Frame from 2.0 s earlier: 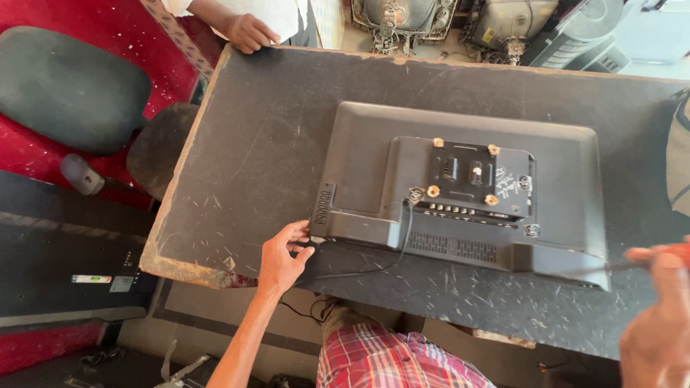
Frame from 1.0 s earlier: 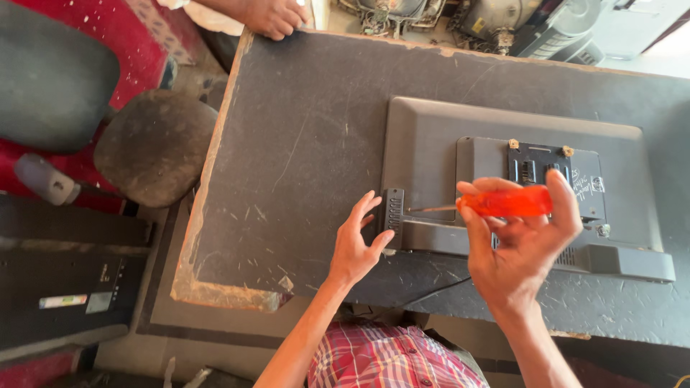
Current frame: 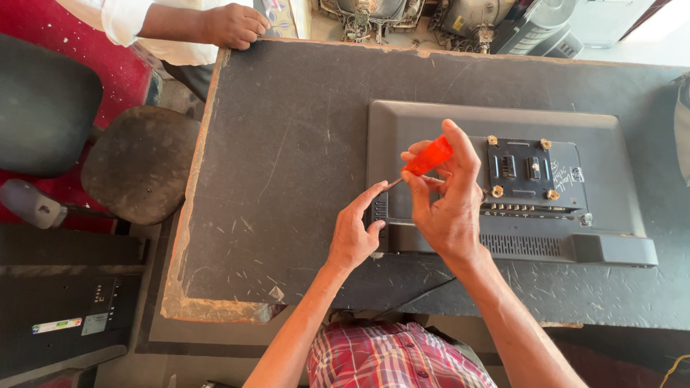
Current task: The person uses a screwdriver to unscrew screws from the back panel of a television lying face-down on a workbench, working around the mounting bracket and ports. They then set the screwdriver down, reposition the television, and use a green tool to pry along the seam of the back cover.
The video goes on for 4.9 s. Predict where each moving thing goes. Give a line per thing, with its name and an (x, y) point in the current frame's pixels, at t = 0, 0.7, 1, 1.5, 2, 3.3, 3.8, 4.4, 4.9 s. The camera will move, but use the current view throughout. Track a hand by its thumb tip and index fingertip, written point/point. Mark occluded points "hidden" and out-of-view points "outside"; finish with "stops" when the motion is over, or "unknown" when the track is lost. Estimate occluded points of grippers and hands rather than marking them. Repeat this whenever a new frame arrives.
red-orange handled screwdriver: (420, 164) (408, 151) (404, 155) (400, 164) (406, 156) (403, 161) (401, 163) (397, 162) (403, 166)
left hand: (386, 224)/(385, 181) (396, 176)/(406, 171) (396, 178)/(401, 176) (396, 176)/(411, 169) (396, 176)/(398, 169) (391, 181)/(403, 168) (388, 178)/(399, 172) (386, 176)/(399, 166) (383, 183)/(403, 177)
right hand: (410, 172)/(448, 126) (397, 156)/(403, 115) (406, 147)/(408, 100) (397, 146)/(398, 108) (414, 128)/(405, 104) (402, 155)/(407, 155) (398, 168)/(392, 160) (405, 166)/(406, 161) (398, 155)/(429, 156)

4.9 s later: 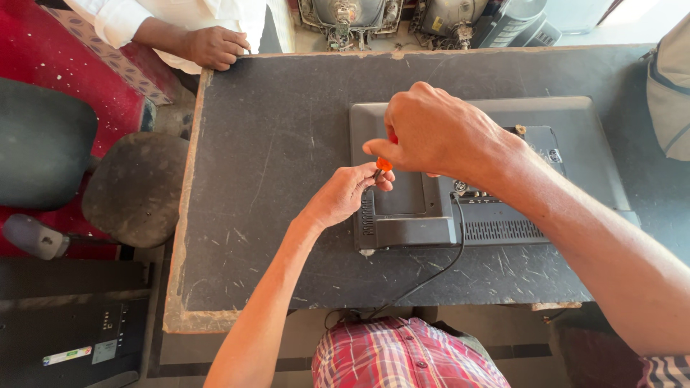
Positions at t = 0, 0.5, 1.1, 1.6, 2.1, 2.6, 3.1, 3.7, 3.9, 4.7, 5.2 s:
red-orange handled screwdriver: (385, 164) (386, 173) (378, 158) (377, 163) (376, 168) (381, 162) (386, 164) (409, 166) (414, 175) stops
left hand: (372, 183)/(391, 176) (377, 193)/(394, 184) (378, 184)/(376, 180) (377, 179)/(384, 178) (382, 245)/(367, 175) (383, 256)/(363, 189) (383, 257)/(364, 190) (390, 199)/(396, 182) (400, 202)/(405, 192) (396, 204)/(404, 195) (394, 208)/(407, 205)
right hand: (379, 153)/(409, 152) (389, 177)/(387, 177) (385, 172)/(409, 152) (383, 167)/(407, 160) (387, 170)/(373, 174) (384, 167)/(377, 169) (389, 177)/(419, 153) (429, 163)/(408, 158) (432, 172)/(415, 165) (416, 184)/(418, 170) (428, 207)/(406, 211)

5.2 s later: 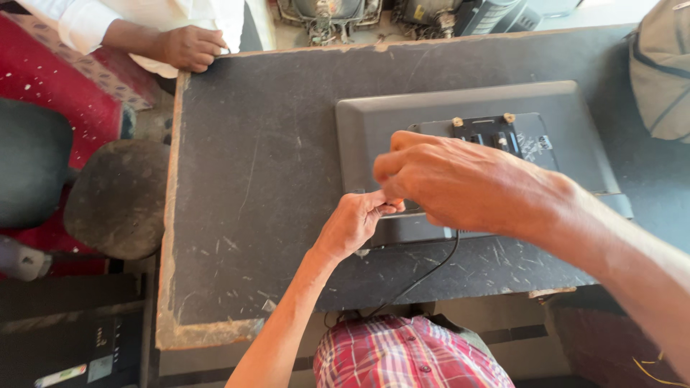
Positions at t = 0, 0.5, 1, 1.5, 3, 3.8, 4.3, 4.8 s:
red-orange handled screwdriver: (400, 173) (396, 173) (401, 173) (383, 170) (401, 161) (472, 165) stops
left hand: (386, 205)/(399, 200) (388, 199)/(398, 195) (385, 211)/(385, 216) (386, 205)/(391, 199) (394, 203)/(399, 195) (430, 199)/(436, 185) stops
right hand: (421, 203)/(399, 208) (397, 177)/(375, 146) (370, 184)/(361, 140) (375, 188)/(374, 131) (398, 170)/(405, 118) (489, 151)/(505, 115) (480, 155)/(497, 121) (476, 157)/(496, 114)

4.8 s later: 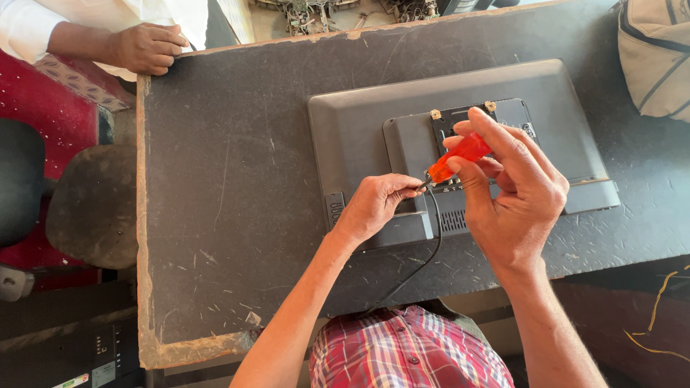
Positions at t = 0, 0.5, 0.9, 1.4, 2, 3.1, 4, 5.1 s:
red-orange handled screwdriver: (446, 167) (448, 170) (457, 169) (436, 175) (435, 163) (451, 159) (482, 182) (466, 198)
left hand: (410, 191)/(421, 181) (411, 191)/(422, 182) (417, 197)/(427, 190) (422, 191)/(437, 179) (426, 187)/(432, 177) (399, 196)/(398, 190) (391, 188)/(392, 191) (315, 172)/(322, 173)
right hand: (454, 155)/(472, 110) (451, 146)/(477, 124) (480, 109)/(452, 171) (444, 115)/(429, 152) (438, 180)/(434, 152) (480, 155)/(458, 148) (510, 184)/(502, 164) (491, 203)/(491, 184)

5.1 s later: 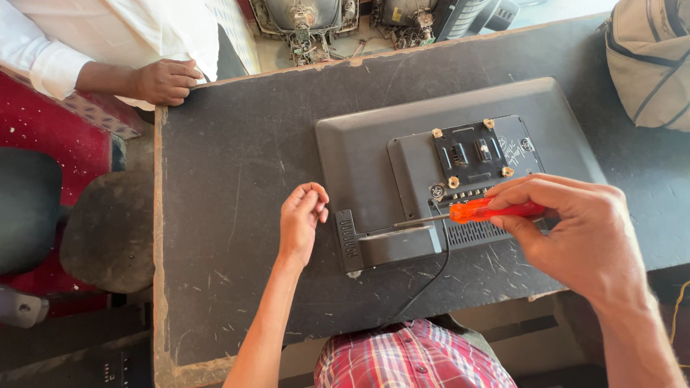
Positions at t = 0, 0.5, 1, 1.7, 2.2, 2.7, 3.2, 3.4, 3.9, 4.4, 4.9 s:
red-orange handled screwdriver: (471, 211) (449, 181) (450, 105) (439, 100) (431, 98) (426, 98) (429, 93) (428, 92) (427, 91) (430, 92) (432, 87)
left hand: (323, 191)/(329, 192) (351, 221)/(346, 208) (402, 165)/(393, 141) (404, 172)/(404, 146) (403, 170)/(401, 148) (402, 171)/(401, 147) (402, 171)/(397, 147) (402, 170)/(396, 149) (403, 169)/(392, 143) (405, 170)/(397, 150) (407, 169)/(400, 155)
right hand: (496, 216)/(494, 197) (473, 175)/(482, 141) (461, 89)/(477, 46) (432, 81)/(458, 49) (442, 89)/(432, 40) (429, 79)/(429, 48) (432, 72)/(432, 25) (433, 75)/(436, 24) (427, 77)/(429, 23) (434, 78)/(439, 33) (447, 65)/(455, 31)

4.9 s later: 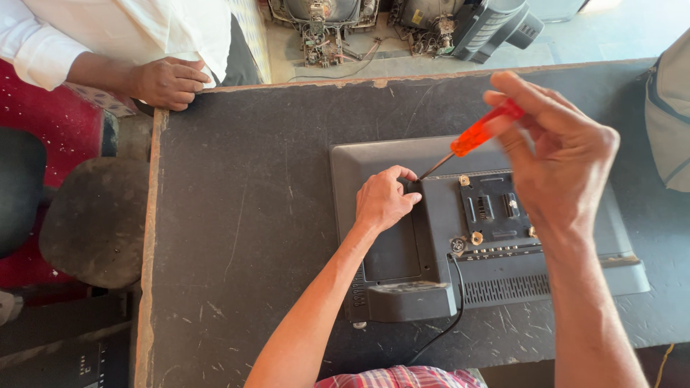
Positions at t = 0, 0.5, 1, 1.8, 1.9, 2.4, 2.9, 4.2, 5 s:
red-orange handled screwdriver: (471, 139) (471, 138) (472, 141) (476, 140) (476, 137) (475, 139) (483, 144) (575, 252) (573, 252)
left hand: (419, 198)/(413, 181) (418, 197)/(415, 182) (416, 198)/(414, 181) (413, 198)/(412, 182) (414, 198)/(412, 182) (412, 197)/(410, 181) (412, 195)/(412, 176) (491, 250)/(497, 236) (492, 249)/(495, 237)
right hand: (492, 119)/(507, 84) (488, 125)/(507, 90) (491, 116)/(505, 85) (491, 125)/(515, 88) (484, 125)/(509, 87) (485, 130)/(513, 85) (498, 127)/(527, 81) (594, 238)/(623, 217) (580, 237)/(609, 213)

